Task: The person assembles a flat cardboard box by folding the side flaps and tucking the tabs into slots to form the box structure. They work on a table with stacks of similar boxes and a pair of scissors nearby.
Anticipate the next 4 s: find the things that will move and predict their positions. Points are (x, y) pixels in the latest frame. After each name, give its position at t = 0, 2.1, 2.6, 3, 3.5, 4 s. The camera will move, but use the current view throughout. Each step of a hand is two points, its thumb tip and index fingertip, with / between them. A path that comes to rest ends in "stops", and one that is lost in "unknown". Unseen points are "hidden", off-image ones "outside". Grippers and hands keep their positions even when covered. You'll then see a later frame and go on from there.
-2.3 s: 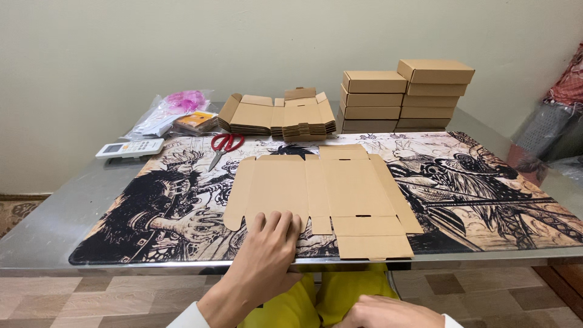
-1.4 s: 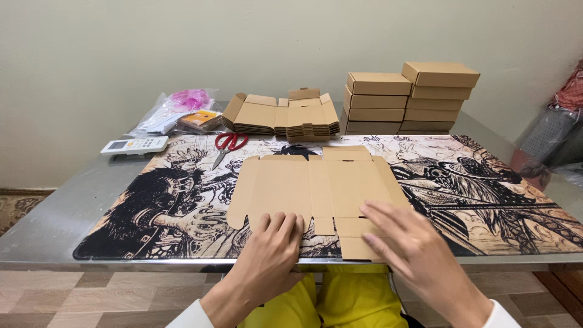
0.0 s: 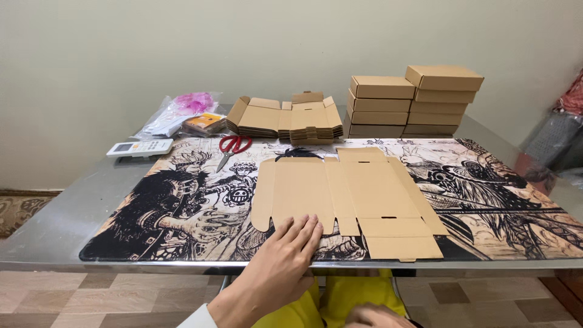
flat cardboard box blank: (343, 196) (343, 194) (343, 194) (343, 194) (357, 197) (375, 194)
left hand: (309, 279)/(322, 225) (307, 277)/(320, 224) (310, 277)/(322, 224) (308, 277)/(323, 224) (317, 283)/(336, 234) (293, 279)/(313, 223)

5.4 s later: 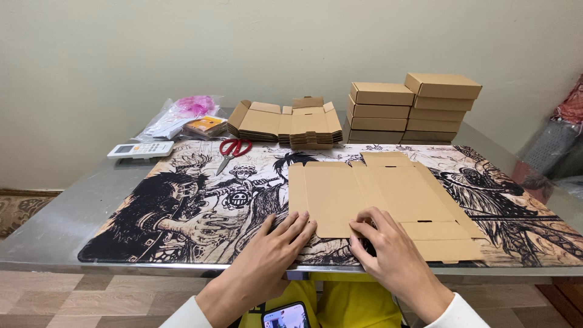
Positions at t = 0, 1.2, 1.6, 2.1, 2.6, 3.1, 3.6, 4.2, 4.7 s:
left hand: (281, 281)/(316, 223) (314, 251)/(312, 218) (302, 177)/(305, 176) (303, 172)/(301, 177) (309, 170)/(305, 177) (309, 172)/(306, 177) (310, 173)/(306, 178) (308, 176)/(307, 183) (311, 178)/(307, 183)
right hand: (352, 239)/(350, 228) (312, 181)/(307, 186) (308, 185)/(306, 186) (311, 215)/(308, 214) outside/(269, 282) (279, 311)/(267, 276) (281, 294)/(262, 285) (333, 207)/(324, 197) (328, 178)/(325, 173)

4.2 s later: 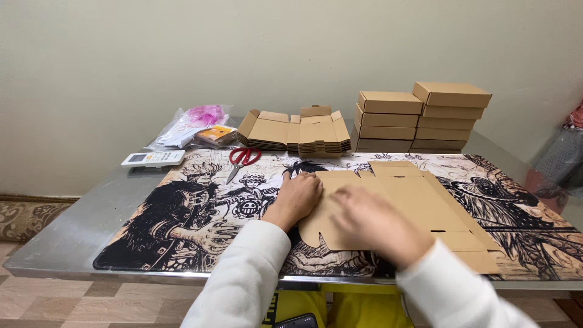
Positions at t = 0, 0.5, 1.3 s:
flat cardboard box blank: (391, 209) (389, 208) (375, 211)
right hand: (345, 216)/(335, 205) (338, 186)/(335, 181) (341, 195)/(334, 188)

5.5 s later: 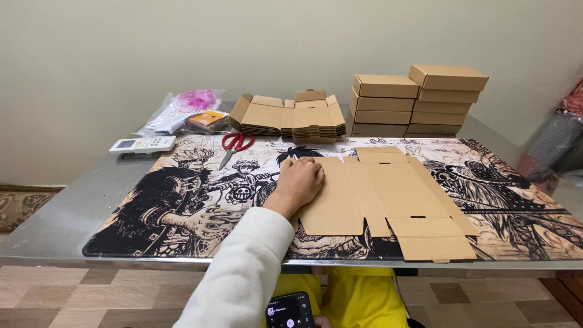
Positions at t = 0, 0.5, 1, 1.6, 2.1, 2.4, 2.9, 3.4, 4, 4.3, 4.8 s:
flat cardboard box blank: (370, 195) (363, 196) (360, 195) (355, 196) stops
left hand: (320, 172)/(319, 177) (316, 167)/(309, 178) (315, 170)/(310, 174) (325, 173)/(322, 178) (332, 174)/(334, 170) (334, 173)/(336, 170) (335, 174)/(340, 168) (337, 174)/(341, 166) (337, 174)/(339, 165) (351, 180)/(340, 164) (352, 182)/(340, 165)

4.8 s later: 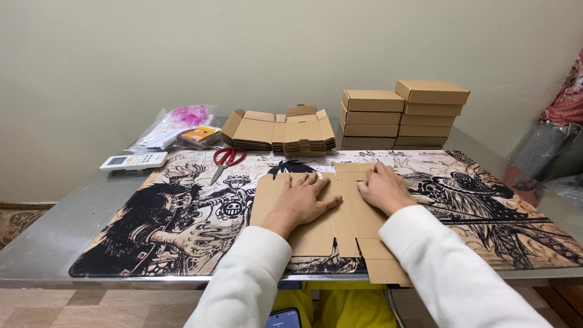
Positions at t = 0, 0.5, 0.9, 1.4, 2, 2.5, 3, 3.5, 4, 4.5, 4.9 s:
left hand: (341, 198)/(330, 180) (336, 190)/(330, 181) stops
right hand: (364, 183)/(369, 178) (356, 182)/(361, 179) (349, 178)/(350, 175) (339, 179)/(347, 180) (336, 179)/(338, 176) (338, 179)/(340, 180) (339, 180)/(345, 177) (350, 179)/(356, 174) (362, 181)/(361, 176) (377, 186)/(379, 188) (370, 183)/(372, 185)

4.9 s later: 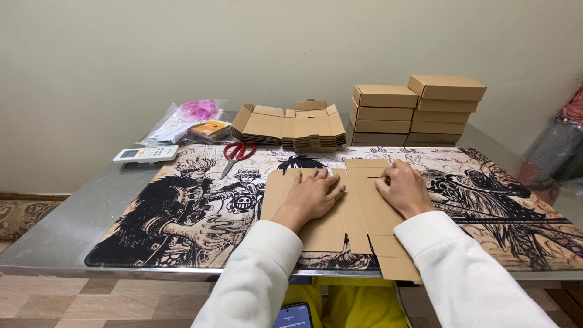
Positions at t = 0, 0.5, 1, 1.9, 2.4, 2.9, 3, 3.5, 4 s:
flat cardboard box blank: (354, 208) (353, 208) (347, 205) stops
left hand: (344, 188)/(340, 179) (360, 201)/(352, 182) (350, 196)/(355, 188) (357, 206)/(350, 196) (354, 200)/(347, 203) (345, 196)/(335, 205) (344, 197)/(335, 205) (345, 197)/(335, 205) (351, 200)/(348, 194)
right hand: (382, 180)/(383, 183) (380, 189)/(381, 188) (373, 183)/(368, 178) (383, 195)/(384, 204) (389, 201)/(396, 216) (404, 206)/(396, 214) (406, 206)/(399, 216) (409, 200)/(403, 202) (389, 179)/(391, 189)

